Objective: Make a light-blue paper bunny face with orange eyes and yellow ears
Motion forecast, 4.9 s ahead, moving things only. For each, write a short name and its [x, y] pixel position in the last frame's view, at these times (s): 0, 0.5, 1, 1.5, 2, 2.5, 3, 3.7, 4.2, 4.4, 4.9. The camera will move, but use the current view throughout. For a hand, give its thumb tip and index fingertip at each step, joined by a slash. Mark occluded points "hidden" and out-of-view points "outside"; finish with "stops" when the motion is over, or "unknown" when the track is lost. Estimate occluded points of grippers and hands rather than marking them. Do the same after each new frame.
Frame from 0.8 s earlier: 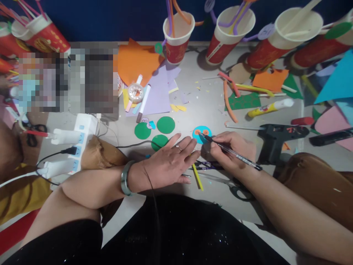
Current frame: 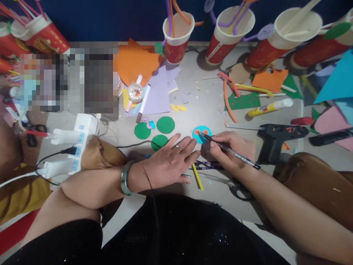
black and clear pen: [229, 150] [230, 152] [233, 155] [233, 160] [233, 157] [241, 151] [240, 151] [216, 139] [211, 159] [211, 159] [207, 157]
left hand: [188, 179]/[199, 150] [187, 179]/[199, 150] [187, 179]/[198, 150] [188, 178]/[198, 150] [188, 177]/[198, 150] [187, 178]/[198, 151] [188, 179]/[198, 151] [193, 169]/[198, 149] [193, 146]/[187, 145] [186, 142]/[173, 141] [185, 157]/[181, 157]
right hand: [210, 143]/[211, 139] [210, 144]/[212, 143] [211, 146]/[213, 144] [211, 148]/[214, 148] [213, 146]/[215, 145] [220, 141]/[222, 140] [219, 141]/[222, 140] [214, 135]/[206, 132] [252, 154]/[243, 143] [253, 170]/[252, 163] [211, 141]/[206, 138]

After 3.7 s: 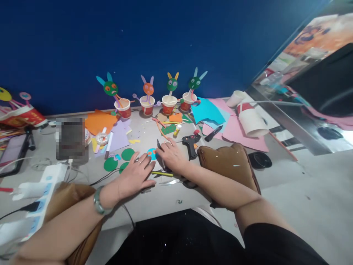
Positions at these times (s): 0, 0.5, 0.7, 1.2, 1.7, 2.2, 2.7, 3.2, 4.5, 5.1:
black and clear pen: [161, 152] [154, 162] [154, 162] [153, 162] [156, 157] [170, 170] [169, 146] [165, 150] stops
left hand: [155, 179]/[154, 163] [148, 160]/[146, 163] [141, 159]/[135, 162] [145, 170]/[144, 174] [145, 166]/[148, 165] [148, 165]/[152, 158] [160, 171]/[154, 159] [160, 175]/[154, 158] stops
right hand: [161, 151]/[158, 152] [176, 153]/[172, 150] [183, 163]/[183, 160] [158, 154]/[157, 154] [160, 153]/[161, 156] [171, 164]/[173, 168] [162, 145]/[163, 143] [161, 152]/[161, 151] stops

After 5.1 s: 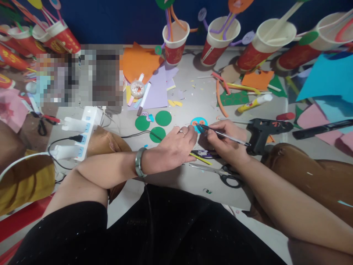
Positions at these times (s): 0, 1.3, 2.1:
black and clear pen: [224, 135] [231, 133] [233, 134]
right hand: [207, 130]/[207, 129] [214, 127]/[215, 128] [216, 127]/[218, 129]

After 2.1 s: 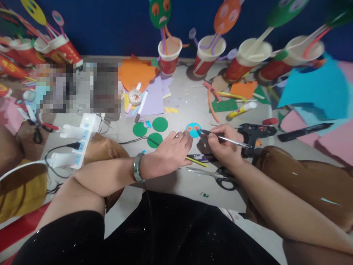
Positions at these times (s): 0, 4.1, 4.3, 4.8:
black and clear pen: [224, 138] outside [351, 103] [246, 129]
right hand: [208, 133]/[210, 134] outside [338, 100]/[327, 109] [231, 122]/[234, 126]

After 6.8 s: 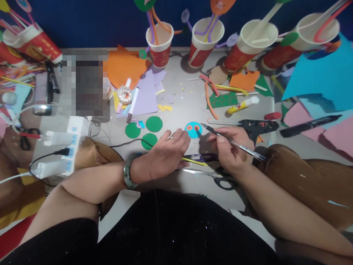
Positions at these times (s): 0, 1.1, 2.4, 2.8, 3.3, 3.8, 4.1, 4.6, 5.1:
black and clear pen: [234, 143] [234, 144] [233, 146] [233, 146] [228, 149] [226, 147] [227, 147] [225, 145] [225, 144]
right hand: [215, 136]/[212, 129] [211, 137]/[210, 139] [211, 139]/[209, 137] [210, 139]/[209, 138] [207, 141]/[206, 138] [206, 142]/[204, 139] [206, 141]/[205, 138] [203, 140]/[203, 138] [203, 140]/[203, 138]

